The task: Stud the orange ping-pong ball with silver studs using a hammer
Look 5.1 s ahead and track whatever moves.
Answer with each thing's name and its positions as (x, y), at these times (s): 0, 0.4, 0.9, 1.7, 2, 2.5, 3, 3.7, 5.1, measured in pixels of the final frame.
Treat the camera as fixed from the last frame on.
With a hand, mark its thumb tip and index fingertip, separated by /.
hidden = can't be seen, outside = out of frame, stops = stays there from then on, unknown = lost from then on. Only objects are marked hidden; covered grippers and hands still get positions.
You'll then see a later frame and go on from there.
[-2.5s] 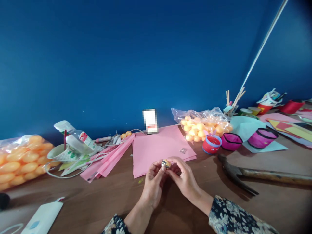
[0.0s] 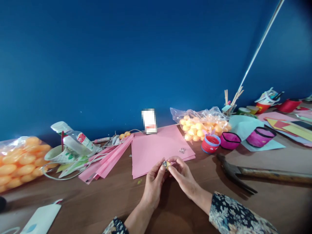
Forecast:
orange ping-pong ball with silver studs: (167, 164) (167, 165) (165, 166) (162, 168) (162, 168) (161, 172) (163, 167) (165, 165) (165, 163)
left hand: (164, 167)/(165, 158) (164, 167)/(165, 159) (159, 166)/(161, 157) (155, 164)/(160, 157) (153, 163)/(163, 158) (157, 165)/(163, 161) (157, 164)/(161, 157) (159, 165)/(162, 156) (162, 167)/(165, 162)
right hand: (169, 165)/(169, 163) (168, 166)/(169, 163) (167, 169)/(168, 162) (165, 174)/(164, 163) (166, 174)/(163, 164) (163, 178)/(161, 167) (166, 172)/(165, 162) (166, 171)/(165, 159) (168, 169)/(166, 160)

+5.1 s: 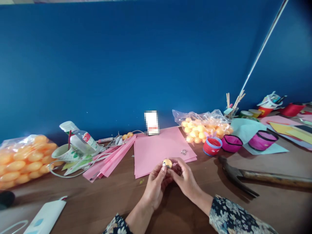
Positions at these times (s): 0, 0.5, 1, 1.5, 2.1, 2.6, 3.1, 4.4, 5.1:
left hand: (164, 167)/(168, 163) (163, 167)/(167, 162) (161, 164)/(168, 162) (162, 166)/(167, 161) (160, 164)/(162, 156) (162, 165)/(165, 164) (162, 165)/(164, 162) stops
right hand: (170, 170)/(169, 160) (169, 170)/(169, 161) (171, 168)/(169, 161) (171, 167)/(170, 163) (172, 166)/(169, 158) (191, 153)/(187, 150) (184, 153)/(181, 154) stops

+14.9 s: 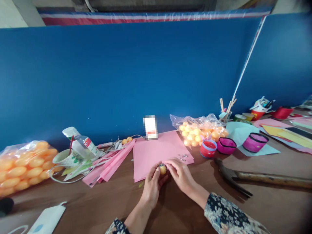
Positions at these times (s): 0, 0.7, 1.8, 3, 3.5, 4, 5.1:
orange ping-pong ball with silver studs: (163, 169) (163, 168) (165, 170) (167, 174) (168, 169) (166, 171) (165, 170)
claw hammer with wooden handle: (248, 176) (248, 176) (243, 196) (202, 194) (209, 196) (208, 196) (199, 195)
left hand: (159, 168)/(160, 162) (162, 170)/(160, 161) (166, 172)/(162, 163) (164, 174)/(166, 172) (164, 172)/(166, 164) (161, 170)/(165, 165) (164, 172)/(168, 168)
right hand: (171, 165)/(165, 163) (175, 167)/(169, 162) (241, 200)/(239, 197) (203, 200)/(194, 197) (209, 199)/(199, 193) (209, 200)/(198, 195) (199, 200)/(190, 196)

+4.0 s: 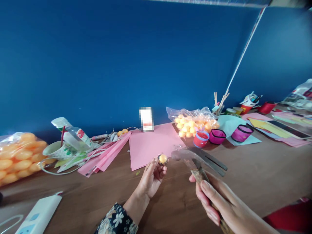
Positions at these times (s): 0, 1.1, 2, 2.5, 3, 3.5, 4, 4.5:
claw hammer with wooden handle: (201, 177) (193, 177) (191, 174) (192, 175) (187, 174) (188, 174) (188, 176) (192, 175)
left hand: (158, 158)/(161, 154) (160, 160)/(164, 157) (162, 162)/(162, 154) (162, 163)/(159, 151) (159, 160)/(159, 157) (161, 162)/(161, 157) (163, 164)/(160, 158) (158, 159)/(158, 151)
right hand: (201, 181)/(192, 178) (193, 181)/(184, 179) (193, 179)/(185, 177) (192, 179)/(183, 177) (189, 178)/(181, 176) (188, 178)/(181, 176) (189, 179)/(181, 178) (191, 178)/(183, 176)

